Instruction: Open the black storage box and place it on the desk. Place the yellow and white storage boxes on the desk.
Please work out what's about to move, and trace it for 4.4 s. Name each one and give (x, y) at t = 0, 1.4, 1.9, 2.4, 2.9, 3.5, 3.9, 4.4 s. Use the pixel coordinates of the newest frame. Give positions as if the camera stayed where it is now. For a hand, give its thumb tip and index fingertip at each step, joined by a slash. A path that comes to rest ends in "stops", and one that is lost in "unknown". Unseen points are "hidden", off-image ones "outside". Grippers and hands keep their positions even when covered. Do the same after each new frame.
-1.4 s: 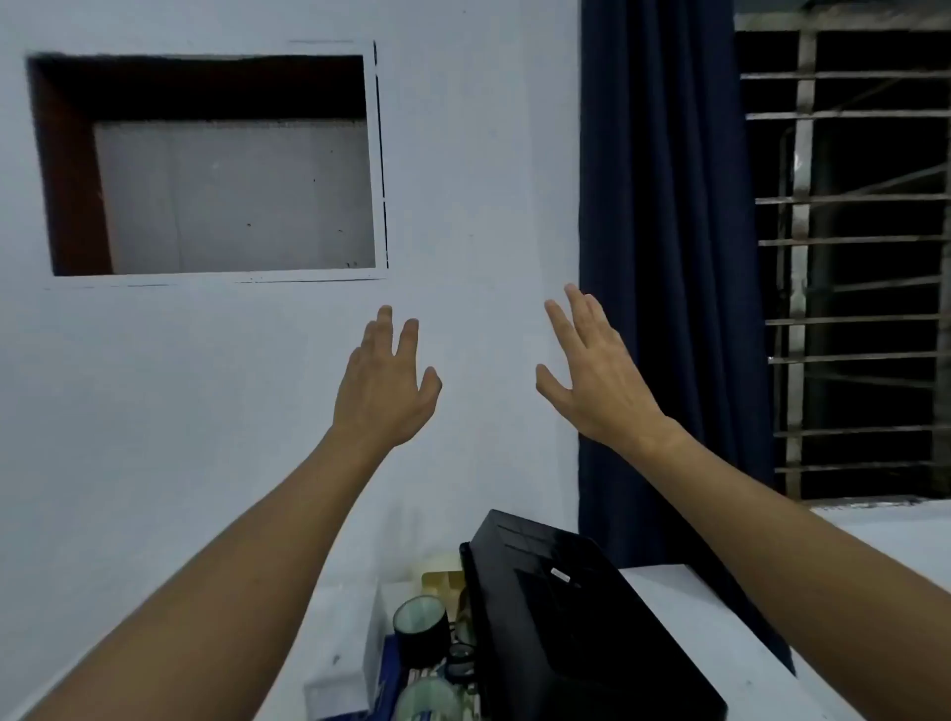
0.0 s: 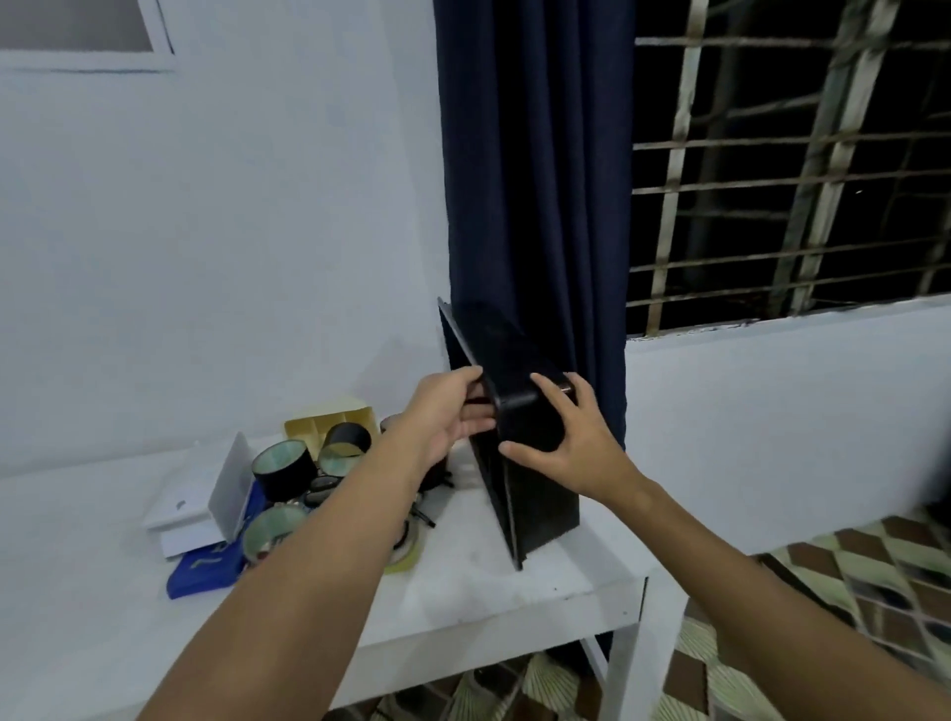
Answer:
black storage box: (513, 431) (544, 440) (531, 435) (545, 434) stops
yellow storage box: (327, 427) (327, 427) (327, 427) (327, 427) (327, 427) (344, 400) (367, 389) (367, 392)
left hand: (480, 372)/(496, 376) (473, 476)/(458, 455) (462, 461)/(454, 457) (383, 382)/(382, 370) (294, 423)/(305, 399) (305, 400)/(304, 408) (331, 404)/(333, 409) (345, 414)/(347, 418)
right hand: (504, 447)/(534, 372) (640, 459)/(630, 475) (623, 446)/(637, 447) (460, 389)/(469, 366) (369, 406)/(378, 398) (374, 370)/(379, 375) (391, 368)/(407, 353) (392, 392)/(389, 380)

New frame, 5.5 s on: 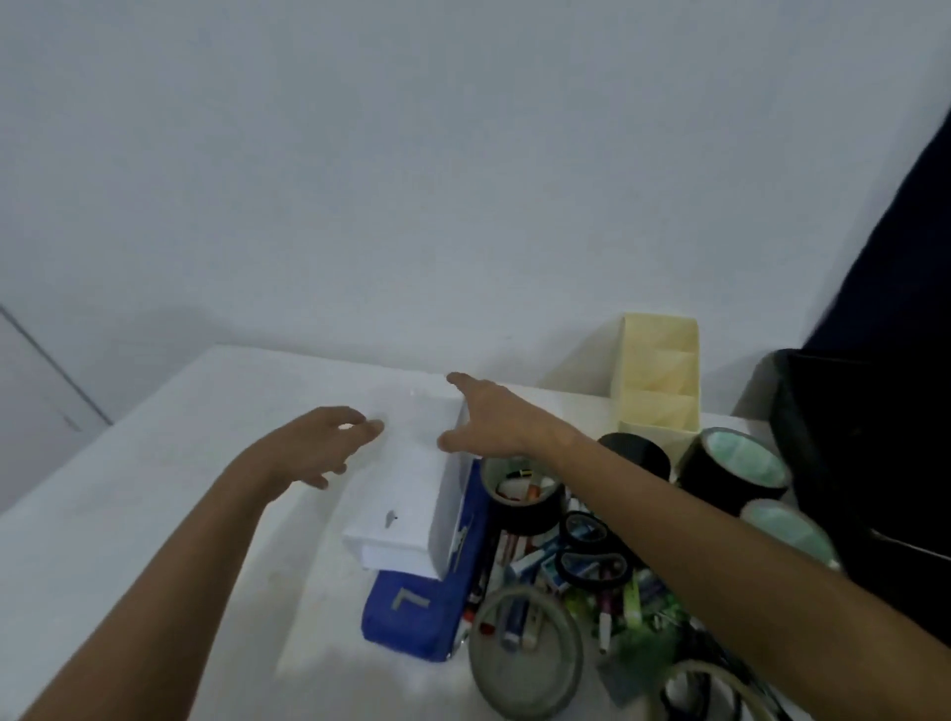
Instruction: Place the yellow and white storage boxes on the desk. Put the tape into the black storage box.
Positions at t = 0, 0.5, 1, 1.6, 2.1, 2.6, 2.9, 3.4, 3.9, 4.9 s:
white storage box: (412, 488) (419, 436) (506, 328) (520, 325) (636, 371) stops
black box divider: (909, 565) (909, 565) (909, 565) (909, 565) (909, 565) outside outside outside outside outside
left hand: (386, 421)/(368, 425) (375, 461)/(400, 455) (475, 295)/(479, 313) (500, 256)/(500, 276) (658, 285)/(663, 276) outside (931, 569)/(928, 521) (931, 512)/(918, 496) (933, 528)/(908, 510) (917, 523)/(909, 512)
right hand: (436, 441)/(450, 375) (432, 407)/(457, 383) (510, 317)/(543, 296) (532, 298)/(542, 281) (709, 352)/(695, 334) outside outside outside outside outside

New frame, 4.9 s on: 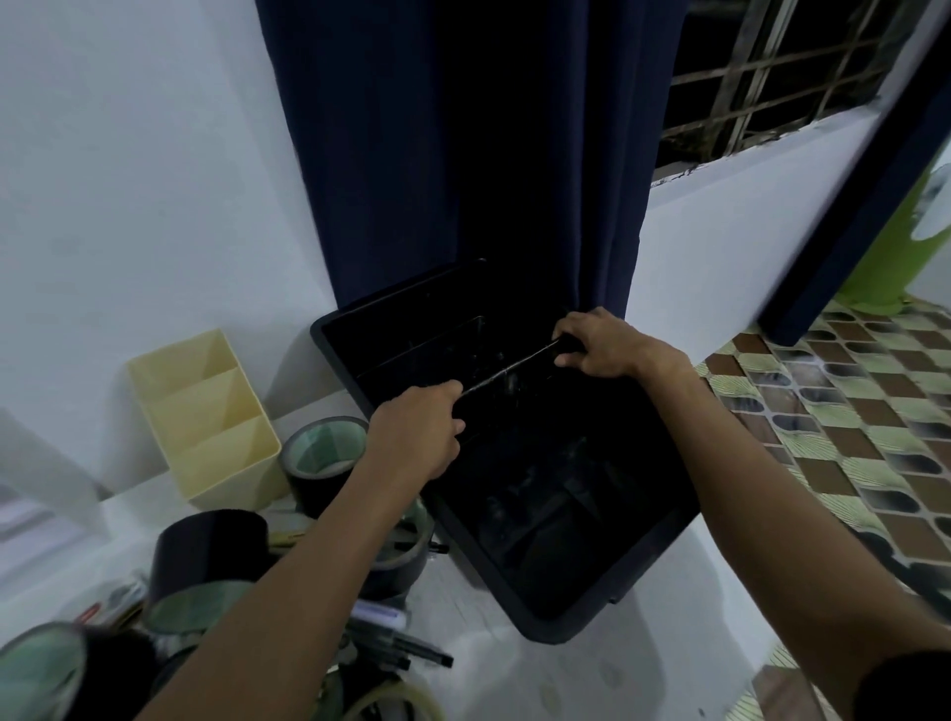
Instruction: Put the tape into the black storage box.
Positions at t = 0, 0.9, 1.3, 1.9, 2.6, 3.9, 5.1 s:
black box divider: (513, 389) (511, 390) (493, 404) stops
black tape roll: (67, 676) (67, 676) (67, 676) (64, 691) (290, 309) (435, 334) (430, 331)
black tape roll: (207, 569) (207, 569) (207, 569) (202, 574) (377, 265) (475, 310) (479, 308)
black tape roll: (397, 550) (397, 550) (397, 550) (397, 550) (397, 550) (397, 550) (363, 542)
left hand: (460, 415)/(449, 413) (434, 441)/(441, 413) (311, 419)/(328, 374) outside/(40, 716) (254, 325)/(247, 340) (412, 351)/(414, 339) (296, 475)/(308, 458)
right hand: (557, 359)/(551, 343) (562, 378)/(549, 334) (430, 392)/(404, 354) (158, 610)/(184, 520) (400, 290)/(391, 265) (494, 323)/(483, 310) (363, 583)/(390, 560)

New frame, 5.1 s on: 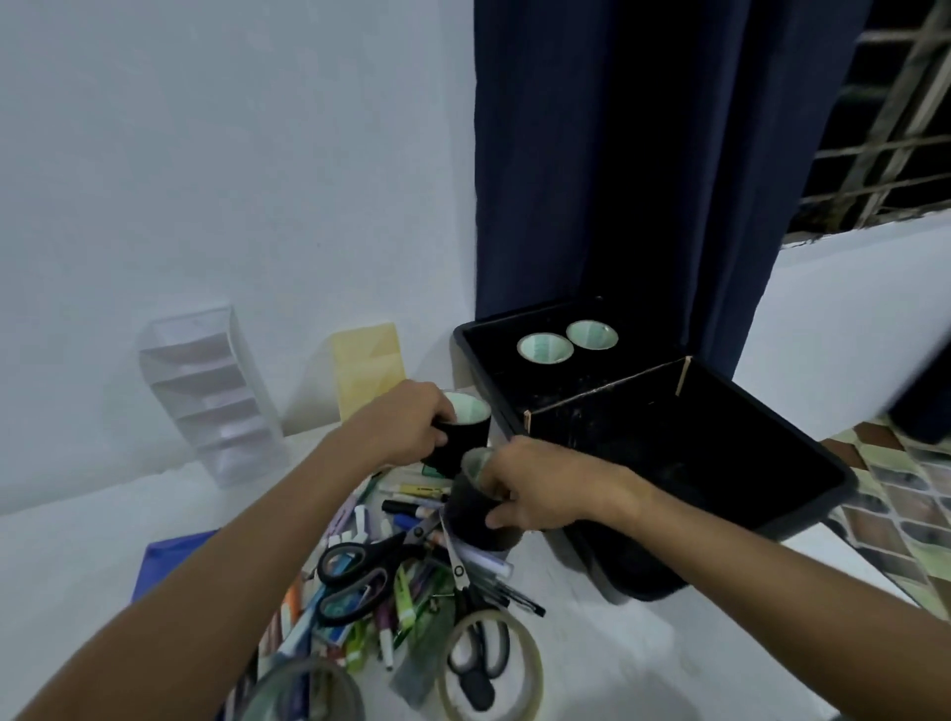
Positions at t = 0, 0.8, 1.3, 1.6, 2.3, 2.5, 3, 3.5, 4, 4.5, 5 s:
black box divider: (606, 410) (606, 410) (606, 410) (606, 410) (606, 410) (606, 410) (593, 407) (593, 400) (592, 398) (651, 376) (651, 376)
black tape roll: (461, 428) (539, 349) (547, 376) (545, 372) (546, 391) (548, 390) (532, 386) stops
black tape roll: (483, 498) (590, 346) (596, 345) (594, 357) (589, 374) (590, 371) (602, 370) stops
black tape roll: (300, 693) (300, 693) (300, 693) (300, 693) (300, 693) (300, 693) (300, 693) (300, 693) (300, 693) (300, 693) outside
left hand: (442, 434)/(450, 424) (522, 352)/(532, 346) (533, 372)/(544, 361) (526, 374)/(540, 361) (537, 391)/(538, 403) (565, 385)/(552, 395) (540, 423)/(534, 419) (530, 411)/(534, 404) (530, 414)/(532, 417) (462, 426)/(469, 409) (291, 686)/(298, 631)
right hand: (488, 520)/(514, 504) (611, 356)/(593, 339) (627, 361)/(612, 353) (630, 371)/(627, 366) (593, 377)/(593, 377) (580, 380)/(589, 373) (627, 410)/(619, 378) (624, 407)/(616, 379) (619, 416)/(614, 379) (500, 437)/(495, 404) (466, 642)/(476, 614)

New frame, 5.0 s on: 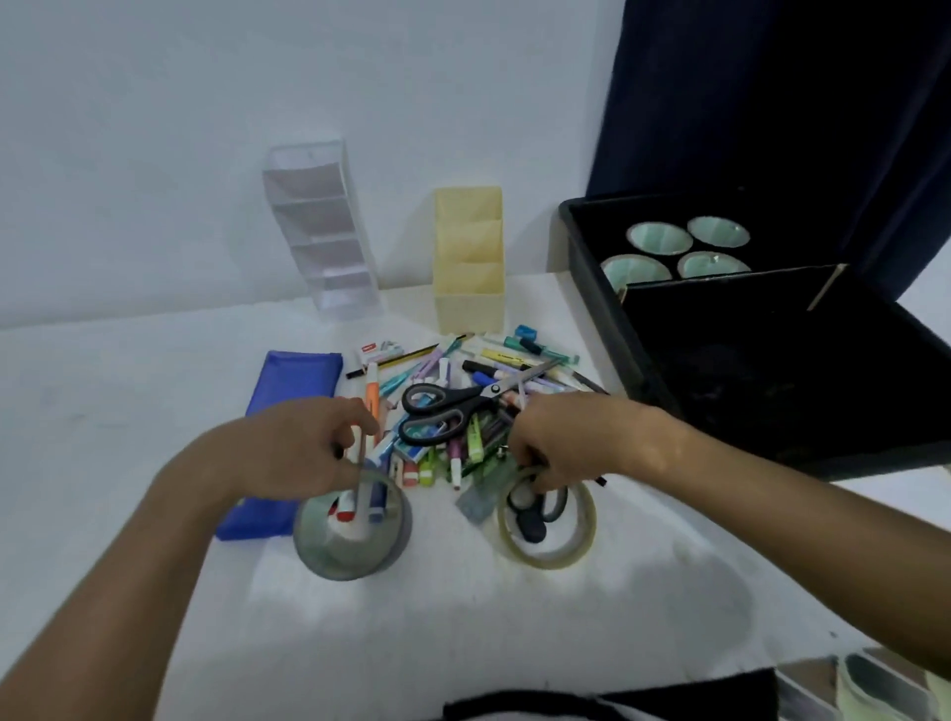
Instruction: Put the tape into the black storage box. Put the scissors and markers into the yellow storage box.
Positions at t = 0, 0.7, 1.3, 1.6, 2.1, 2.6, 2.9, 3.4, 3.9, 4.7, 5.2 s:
black tape roll: (351, 522) (535, 230) (695, 218) (697, 236) stops
thin yellowish tape roll: (545, 519) (621, 324) (777, 362) (769, 361) (771, 362) (790, 360) stops
large black scissors: (467, 403) (467, 403) (467, 403) (467, 403) (467, 403) (467, 403) (467, 403) (472, 407) (448, 357) (448, 144) (455, 171)
small black scissors: (535, 491) (535, 491) (535, 491) (535, 491) (535, 491) (535, 491) (535, 491) (532, 473) (556, 375) (490, 168) (479, 184)
left hand: (377, 474)/(385, 438) (485, 218)/(490, 241) (673, 205)/(656, 219) (687, 214)/(662, 226) (698, 219)/(667, 213) (574, 262)/(571, 269) (467, 335)/(458, 316) (451, 414)/(425, 385) (426, 345)/(422, 332) (427, 96)/(445, 74) (448, 153)/(456, 137)
right hand: (529, 485)/(542, 465) (647, 288)/(663, 304) (832, 350)/(854, 360) (829, 351)/(836, 359) (799, 356)/(817, 358) (683, 290)/(682, 297) (515, 344)/(520, 350) (509, 432)/(530, 409) (524, 358)/(535, 351) (484, 191)/(500, 168) (478, 196)/(484, 190)

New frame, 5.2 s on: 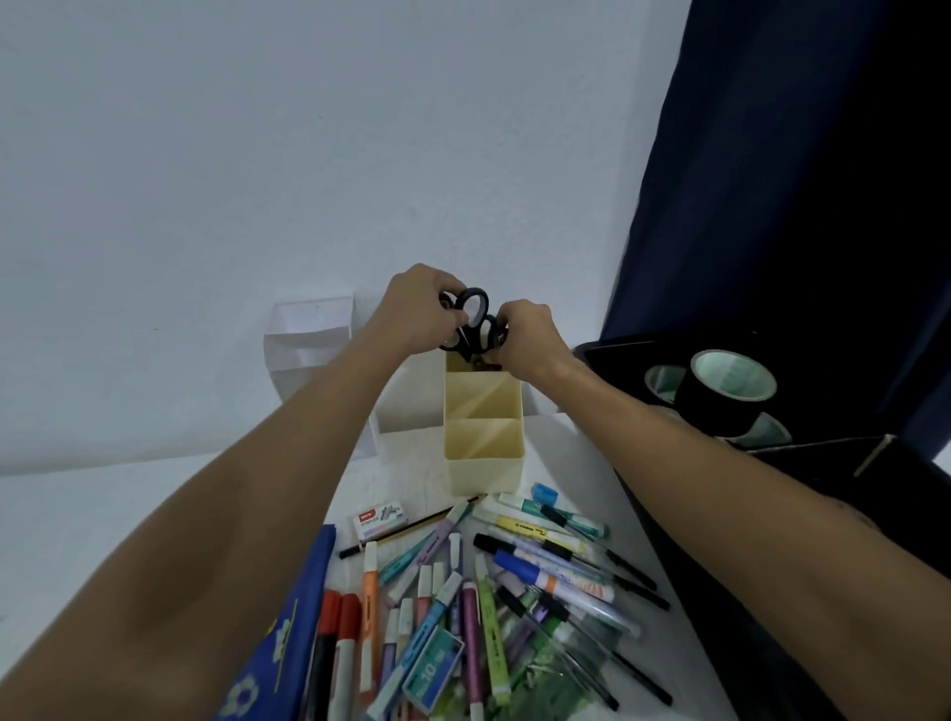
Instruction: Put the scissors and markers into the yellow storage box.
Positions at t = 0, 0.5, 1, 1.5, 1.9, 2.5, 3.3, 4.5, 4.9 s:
large black scissors: (465, 318) (462, 326) (453, 329) (456, 328) (448, 332) (450, 342) stops
small black scissors: (492, 336) (476, 350) stops
blue-capped marker: (562, 590) (562, 590) (562, 590) (562, 590) (562, 590) (562, 590) (562, 590) (548, 487) (516, 372)
black-capped white marker: (542, 566) (542, 566) (542, 566) (542, 566) (542, 566) (542, 566) (542, 566) (479, 447) (434, 338)
left hand: (463, 315)/(471, 296) (461, 316)/(456, 305) (443, 317)/(447, 317) (451, 320)/(447, 325) (442, 316)/(419, 290) (373, 537)/(370, 506) (430, 552)/(434, 524) (433, 467)/(434, 458) (457, 343)/(439, 351)
right hand: (492, 350)/(499, 344) (526, 362)/(517, 349) (529, 366)/(516, 336) (522, 363)/(514, 339) (509, 364)/(504, 347) (480, 546)/(470, 527) (580, 588)/(570, 567) (563, 503)/(548, 491) (512, 372)/(520, 370)

